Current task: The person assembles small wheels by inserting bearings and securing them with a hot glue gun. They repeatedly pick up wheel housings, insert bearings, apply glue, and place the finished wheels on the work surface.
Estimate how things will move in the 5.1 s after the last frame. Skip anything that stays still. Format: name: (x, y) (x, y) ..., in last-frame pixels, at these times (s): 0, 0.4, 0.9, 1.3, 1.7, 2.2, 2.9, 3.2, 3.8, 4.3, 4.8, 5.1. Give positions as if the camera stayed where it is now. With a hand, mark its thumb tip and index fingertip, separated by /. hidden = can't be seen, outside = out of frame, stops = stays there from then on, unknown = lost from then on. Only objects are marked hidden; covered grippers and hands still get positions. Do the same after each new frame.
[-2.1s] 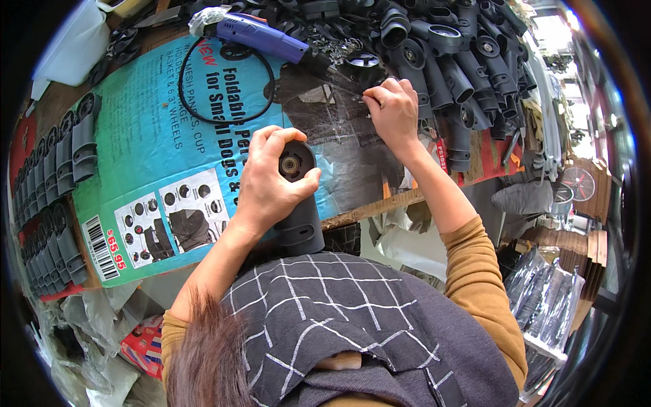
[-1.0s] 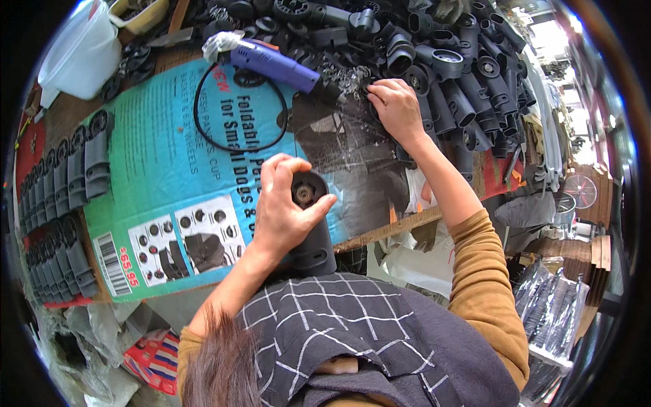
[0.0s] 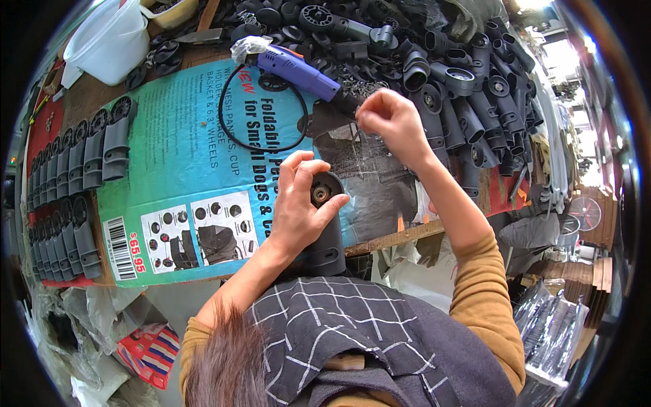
purple electric screwdriver: (298, 73) (298, 73) (326, 54) (416, 84) (439, 100) (460, 177) (428, 224) (406, 241) (378, 223) (276, 48) (274, 73) (274, 73)
grey plastic wheel housing: (327, 230) (326, 230) (327, 232) (328, 230) (328, 230) (329, 231) (328, 233) (328, 234) (329, 237) (327, 228) (420, 58) (499, 79)
small metal screw: (357, 126) (330, 191) hidden hidden hidden (337, 185) (327, 192) hidden hidden hidden hidden hidden
left hand: (343, 198)/(324, 168) (339, 196)/(331, 187) (341, 195)/(335, 187) (339, 192)/(334, 186) (340, 192)/(335, 185) (336, 191)/(334, 187) (338, 195)/(329, 187) (333, 194)/(331, 180) (336, 188)/(329, 165) (326, 182)/(325, 167) (370, 73)/(344, 44) (148, 120)/(132, 109)
right hand: (360, 116)/(361, 115) (337, 189)/(342, 162) (321, 77)/(341, 37) (391, 83)/(421, 78) (405, 97)/(433, 90) (510, 182)/(475, 121) (457, 252)/(441, 148) (424, 285)/(425, 173) (399, 275)/(380, 163) (279, 75)/(305, 46) (422, 88)/(421, 81) (497, 81)/(508, 84)

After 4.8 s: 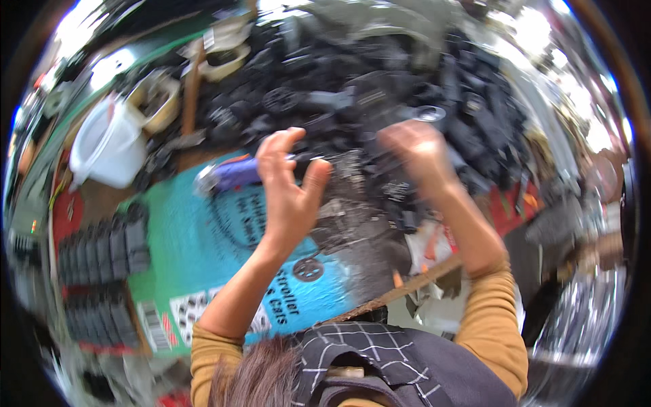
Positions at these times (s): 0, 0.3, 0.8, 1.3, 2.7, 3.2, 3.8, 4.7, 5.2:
grey plastic wheel housing: (378, 117) (474, 92) hidden hidden hidden hidden hidden hidden hidden
grey plastic wheel housing: (136, 240) (136, 240) (266, 276) (324, 282) (324, 282) (324, 282) (324, 282) (325, 285) (332, 293)
small metal coil spring: hidden hidden hidden (347, 164) (316, 210) (315, 251) (318, 252) (318, 252) hidden
round dark plastic joint cap: hidden hidden hidden hidden hidden hidden (321, 128) (344, 232) (323, 254)
left hand: (325, 162)/(299, 136) (160, 219)/(144, 212) (284, 284)/(247, 222) (326, 221)/(305, 194) (238, 187)/(239, 180) (274, 205)/(276, 195) (246, 183)/(243, 179) (331, 279)/(298, 235) (321, 269)/(305, 244)
right hand: (387, 148)/(386, 139) (473, 95)/(485, 92) (360, 163)/(366, 160) (361, 161)/(360, 158) (322, 212)/(320, 196) (319, 253)/(309, 236) (333, 127)/(332, 118) (353, 247)/(351, 221) (336, 262)/(322, 243)

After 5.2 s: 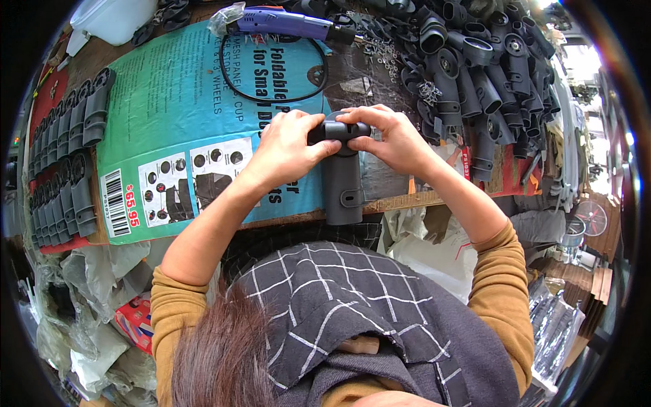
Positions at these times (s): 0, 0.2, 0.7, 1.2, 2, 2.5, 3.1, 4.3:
grey plastic wheel housing: (343, 177) (343, 177) (350, 184) (367, 174) (339, 195) (339, 189) (348, 168) (348, 166)
round dark plastic joint cap: (340, 133) (337, 133) (349, 154) (359, 193) hidden hidden hidden hidden
left hand: (333, 149)/(319, 120) (331, 153)/(319, 125) (364, 147)/(334, 143) (355, 201)/(346, 149) (346, 172)/(335, 132) (347, 168)/(346, 134) (363, 147)/(354, 107) (369, 142)/(356, 111)
right hand: (353, 145)/(342, 119) (347, 150)/(337, 122) (350, 177)/(361, 142) (357, 214)/(355, 170) (340, 143)/(332, 140) (395, 76)/(398, 77) (390, 79)/(393, 79) (365, 107)/(367, 106)

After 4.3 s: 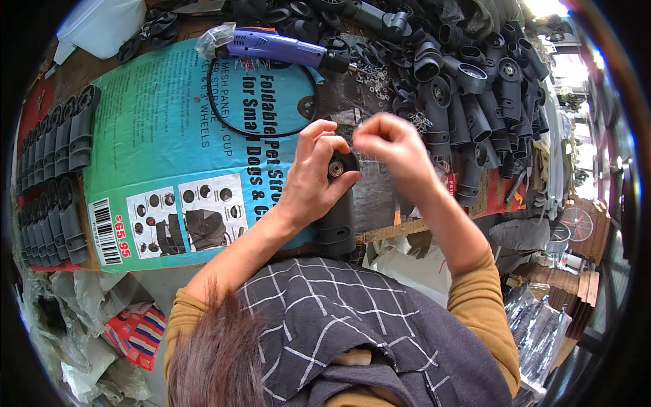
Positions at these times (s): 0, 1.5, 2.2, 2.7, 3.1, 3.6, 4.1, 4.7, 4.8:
purple electric screwdriver: (277, 49) (489, 172) (474, 203) (455, 206) (431, 191) (486, 39) (240, 44) stops
grey plastic wheel housing: (337, 206) (338, 212) (337, 212) (337, 213) (338, 211) (336, 208) (327, 142) (512, 52) (516, 52)
small metal screw: (354, 144) (348, 169) (341, 166) (338, 167) hidden hidden hidden hidden hidden
left hand: (357, 177)/(347, 147) (352, 173)/(341, 168) (355, 174)/(347, 159) (351, 173)/(349, 153) (344, 171)/(348, 144) (349, 163)/(345, 144) (316, 95)/(315, 76) (118, 100)/(104, 93) (94, 112)/(72, 114)
right hand: (355, 142)/(357, 140) (537, 196)/(498, 118) (503, 260)/(481, 134) (469, 238)/(439, 120) (451, 270)/(420, 131) (455, 36)/outside (294, 70)/(314, 31) (513, 53)/(521, 55) (512, 50)/(524, 61)

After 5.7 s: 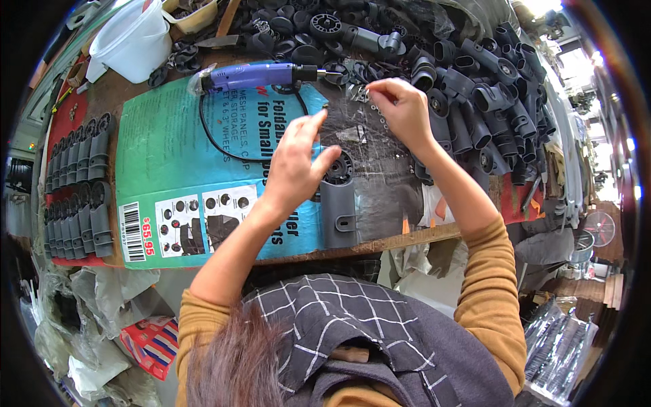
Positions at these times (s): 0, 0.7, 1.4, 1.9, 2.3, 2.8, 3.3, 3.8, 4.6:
small metal coil spring: (358, 94) (336, 166) stops
long grey plastic hinge joint: (356, 37) (358, 36) (360, 36) (435, 15) (559, 69) hidden hidden hidden hidden
left hand: (336, 151)/(323, 111) (343, 197)/(322, 145) (331, 211)/(307, 158) (288, 160)/(274, 127) (323, 227)/(323, 156) (476, 115)/(506, 84) (507, 100)/(526, 88) (336, 35)/(338, 22) (288, 63)/(316, 33)
right hand: (371, 93)/(370, 88) (338, 175)/(330, 154) (385, 62)/(394, 54) (444, 36)/(459, 24) (556, 65)/(568, 79) (507, 109)/(530, 105) (537, 106)/(546, 110) (535, 117)/(534, 128) (366, 18)/(390, 11)

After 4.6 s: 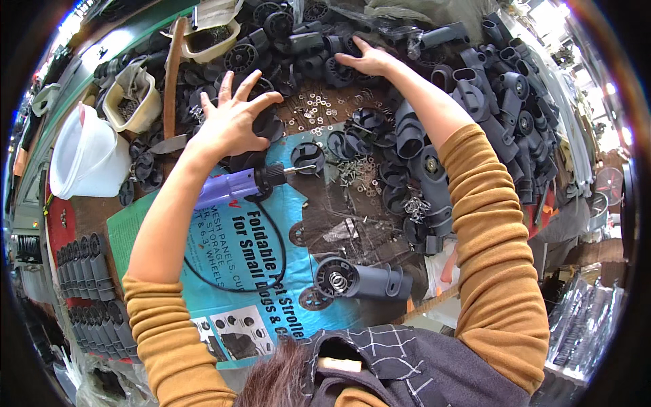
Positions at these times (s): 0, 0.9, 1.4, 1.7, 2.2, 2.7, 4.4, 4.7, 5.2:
grey plastic wheel housing: (364, 282) (364, 282) (345, 293) (326, 307) (325, 318) (328, 312) (340, 364) (331, 355) (326, 321)
round dark plastic joint cap: (341, 69) (305, 131) (311, 152) (311, 149) (308, 281) (368, 272) (346, 352) (345, 373) hidden
left hand: (254, 144)/(276, 98) (266, 284)/(258, 265) (348, 299)/(302, 249) (333, 293)/(304, 240) (301, 266)/(295, 235) (331, 303)/(299, 250) (343, 349)/(329, 310) (354, 363)/(326, 335) (339, 306)/(313, 263)
right hand: (332, 54)/(357, 33) (316, 115)/(310, 91) (350, 291)/(360, 259) (338, 137)/(317, 120) (333, 263)/(329, 244) (372, 263)/(379, 244) (348, 359)/(336, 305) (343, 363)/(343, 340) (330, 311)/(327, 298)

